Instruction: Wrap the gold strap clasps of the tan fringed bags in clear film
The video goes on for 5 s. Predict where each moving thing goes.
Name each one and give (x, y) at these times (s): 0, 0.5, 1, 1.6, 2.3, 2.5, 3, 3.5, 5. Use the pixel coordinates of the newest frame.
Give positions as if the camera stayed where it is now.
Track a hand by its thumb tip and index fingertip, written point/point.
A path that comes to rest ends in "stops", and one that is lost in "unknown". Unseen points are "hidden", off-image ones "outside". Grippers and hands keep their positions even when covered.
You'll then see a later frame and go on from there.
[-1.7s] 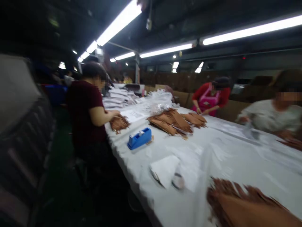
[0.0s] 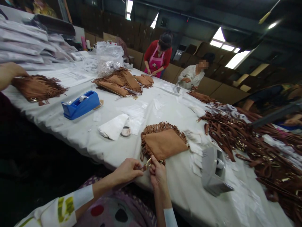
long clear film sleeve: (128, 180) (126, 188) (126, 184) (133, 178) (124, 184) (123, 185) (123, 188) (121, 187) (132, 177)
left hand: (144, 171)/(141, 173) (148, 164)/(146, 167) (148, 163)/(146, 165) (149, 153)/(146, 159) (138, 166)/(137, 176) (138, 168)/(138, 176) (137, 164)/(137, 171) (137, 162)/(137, 170) (136, 173)/(144, 164)
right hand: (152, 155)/(154, 161) (149, 158)/(151, 164) (153, 157)/(156, 164) (143, 165)/(143, 169) (140, 166)/(139, 170) (139, 164)/(140, 169) (142, 159)/(143, 164) (137, 161)/(139, 165) (145, 161)/(142, 163)

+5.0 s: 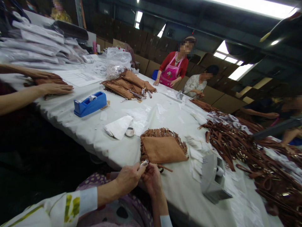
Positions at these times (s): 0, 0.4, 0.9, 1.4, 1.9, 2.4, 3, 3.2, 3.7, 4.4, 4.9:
long clear film sleeve: (134, 175) (133, 177) (126, 186) (126, 180) (128, 180) (130, 180) (129, 178) (131, 177) (133, 178) stops
left hand: (139, 172)/(146, 164) (142, 166)/(142, 168) (144, 167)/(141, 171) (141, 170)/(137, 173) (141, 172)/(136, 178) (141, 172)/(136, 178) (140, 172)/(139, 175) (139, 173)/(138, 176) (140, 171)/(139, 177) (140, 173)/(139, 177) (139, 172)/(139, 174)
right hand: (148, 161)/(144, 163) (144, 160)/(143, 168) (146, 159)/(144, 164) (189, 176)/(185, 178) (226, 186)/(223, 190) (225, 201)/(219, 210) (147, 176)/(144, 181) (140, 171)/(138, 177) (139, 170)/(140, 178) (140, 173)/(140, 179) (145, 178)/(146, 174)

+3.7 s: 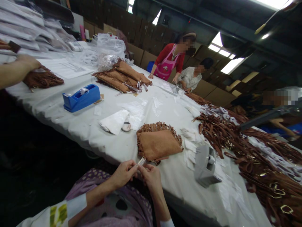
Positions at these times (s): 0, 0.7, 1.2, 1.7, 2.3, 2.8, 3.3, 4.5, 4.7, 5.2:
tan fringed bag with strap: (159, 143) (159, 144) (159, 144) (159, 148) (159, 152) (164, 150) stops
long clear film sleeve: (132, 172) (133, 174) (131, 173) (121, 187) (135, 184) (126, 172) (117, 162) stops
small clear film sleeve: hidden hidden hidden hidden hidden hidden hidden (133, 122) (134, 160) (133, 170)
left hand: (139, 165)/(138, 170) (139, 167)/(138, 171) (138, 166)/(138, 167) (141, 169)/(141, 171) (146, 167)/(143, 163) (151, 152)/(152, 143) (145, 144)/(147, 142) (138, 118)/(138, 121) (139, 151)/(135, 154) (140, 161)/(137, 167)
right hand: (138, 164)/(139, 171) (139, 167)/(139, 172) (145, 171)/(144, 166) (147, 166)/(143, 159) (162, 179)/(164, 169) (154, 169)/(151, 167) (146, 162)/(140, 165) (147, 163)/(142, 167) (148, 165)/(145, 163) (141, 165)/(137, 170)

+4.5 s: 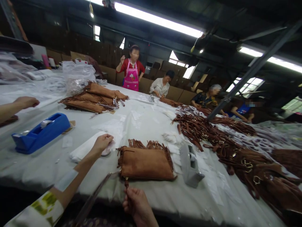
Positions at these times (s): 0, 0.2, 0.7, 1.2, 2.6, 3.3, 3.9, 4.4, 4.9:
tan fringed bag with strap: (146, 163) (146, 163) (145, 164) (144, 164) (143, 165) (142, 168) (141, 170) stops
small clear film sleeve: (109, 143) (113, 187) (115, 200) (114, 202) (105, 224) (108, 214) (114, 210) (110, 214) (108, 212)
left hand: (114, 137)/(114, 140) (118, 174)/(115, 179) (121, 185)/(119, 194) (116, 204)/(110, 205) (120, 205)/(116, 215) (123, 192)/(122, 197) (123, 189)/(123, 194) (116, 189)/(115, 189) (117, 193)/(116, 198)
right hand: (129, 186)/(126, 192) (130, 187)/(128, 186) (123, 190)/(119, 198) (127, 188)/(125, 191) (127, 177)/(126, 185) (127, 177)/(126, 186) (127, 183)/(126, 195) (117, 191)/(122, 199) (117, 192)/(117, 202)

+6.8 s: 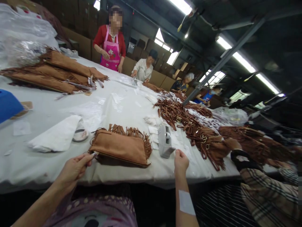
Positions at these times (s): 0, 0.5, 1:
small clear film sleeve: (93, 156) (92, 162) (91, 168)
right hand: (177, 148)/(175, 150) (173, 143)/(172, 146) (173, 153)/(171, 159)

